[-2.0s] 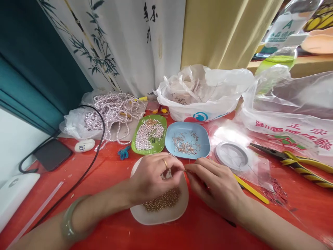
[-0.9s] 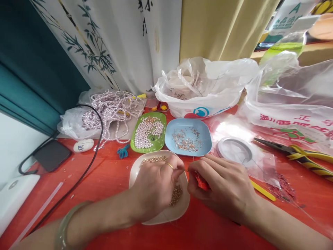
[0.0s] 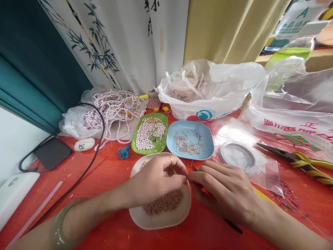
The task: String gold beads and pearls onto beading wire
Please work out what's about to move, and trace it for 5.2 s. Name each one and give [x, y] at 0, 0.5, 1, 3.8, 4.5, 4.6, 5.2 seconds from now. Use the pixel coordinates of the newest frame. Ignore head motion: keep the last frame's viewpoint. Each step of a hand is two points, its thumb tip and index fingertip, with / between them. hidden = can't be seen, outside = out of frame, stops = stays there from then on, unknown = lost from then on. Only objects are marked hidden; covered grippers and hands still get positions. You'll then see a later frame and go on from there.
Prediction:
black-handled pliers: [209, 194] [213, 193] [217, 193] [213, 205] [220, 220] [222, 245] outside
thin beading wire: [188, 176] [187, 178] [193, 173] [190, 175] [192, 173] [193, 175] [207, 183]
left hand: [170, 178]/[172, 179] [170, 180]/[171, 182] [169, 176]/[167, 180] [171, 179]/[169, 183] [172, 174]/[168, 178] [173, 175]/[169, 179] [168, 166]/[166, 165]
right hand: [181, 177]/[177, 182] [183, 178]/[179, 180] [194, 165]/[185, 166] [216, 220]/[198, 217] [223, 238]/[201, 218] outside/[201, 239] outside/[159, 242]

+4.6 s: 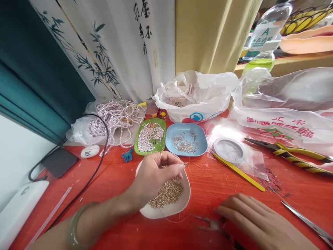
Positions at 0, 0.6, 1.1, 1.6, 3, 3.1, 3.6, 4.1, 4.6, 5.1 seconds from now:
black-handled pliers: [219, 226] [232, 243] stops
yellow and black long-nose pliers: [279, 149] [279, 149] [279, 149] [279, 149] outside [326, 184] [257, 149] [249, 145] [240, 115] [213, 88]
thin beading wire: [186, 165] [194, 166] [172, 138] [212, 141] [210, 100] [213, 101] [265, 135] [267, 129] [236, 101] [206, 80]
left hand: [170, 166]/[167, 170] [164, 156]/[163, 156] [143, 135]/[142, 134] [179, 142]/[176, 138] [185, 103]/[183, 103] [185, 105]/[184, 106] [229, 136]/[227, 138] [235, 130]/[233, 131] [206, 101]/[206, 100] [179, 83]/[177, 83]
right hand: [220, 236]/[199, 220] [182, 249]/[162, 221] [243, 165]/[231, 167] [230, 140]/[219, 147] outside/[315, 200] [326, 213]/[291, 211] [255, 169]/[219, 154] [260, 145]/[240, 112] [279, 187]/[240, 178] outside

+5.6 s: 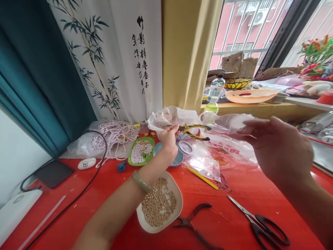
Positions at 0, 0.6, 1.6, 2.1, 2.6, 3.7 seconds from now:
yellow and black long-nose pliers: [186, 129] [181, 135] [215, 132] [245, 129] [197, 153] [197, 155]
thin beading wire: [180, 126] [174, 132] [175, 118] [178, 119] [185, 138] [189, 147]
left hand: [165, 125]/[163, 125] [160, 130]/[159, 128] [163, 118]/[161, 119] [164, 120]/[164, 119] [172, 136]/[166, 131] [177, 146]/[171, 141]
right hand: [252, 127]/[221, 124] [184, 155]/[180, 151] unknown

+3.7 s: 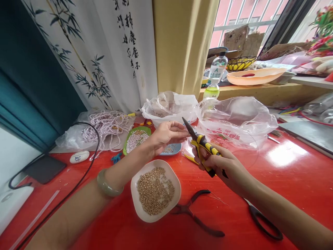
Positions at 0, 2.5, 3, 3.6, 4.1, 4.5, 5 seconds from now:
yellow and black long-nose pliers: [199, 142] [210, 143] stops
thin beading wire: [190, 134] [116, 105] [126, 111] [131, 111] [145, 130] [156, 142] [157, 141]
left hand: [176, 134]/[169, 128] [101, 104]/[99, 106] [116, 113]/[114, 113] [116, 114]/[114, 114] [137, 131]/[137, 132] [132, 141]/[133, 140] [132, 145]/[134, 145]

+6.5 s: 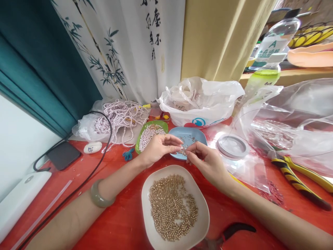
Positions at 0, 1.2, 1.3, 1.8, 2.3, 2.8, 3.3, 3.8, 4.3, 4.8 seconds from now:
thin beading wire: [185, 151] [183, 149] [182, 149] [173, 161] [176, 159] [176, 159] [176, 159] [176, 157] [179, 156] [179, 155]
left hand: [168, 149]/[167, 143] [143, 191]/[144, 189] [146, 188]/[148, 188] [159, 161]/[160, 160] [159, 156]/[157, 153] [158, 154]/[156, 152] [158, 155]/[157, 153] [160, 160]/[157, 152] [148, 173]/[156, 179] [145, 157]/[149, 161]
right hand: [174, 152]/[174, 157] [175, 151]/[174, 156] [174, 152]/[173, 156] [165, 166]/[164, 171] [167, 163]/[166, 169] [167, 164]/[168, 171] [167, 163]/[168, 170] [167, 160]/[166, 167] [169, 158]/[167, 164] [168, 158]/[167, 164]

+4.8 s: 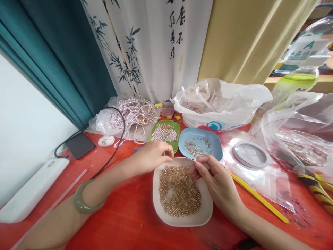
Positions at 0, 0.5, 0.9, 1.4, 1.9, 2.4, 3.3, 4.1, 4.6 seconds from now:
left hand: [157, 158]/[160, 162] [152, 150]/[154, 149] [163, 148]/[164, 147] [171, 153]/[169, 151] [172, 156]/[169, 153] [173, 158]/[170, 155] [173, 160]/[171, 156] [174, 161]/[172, 157] [172, 157]/[171, 153]

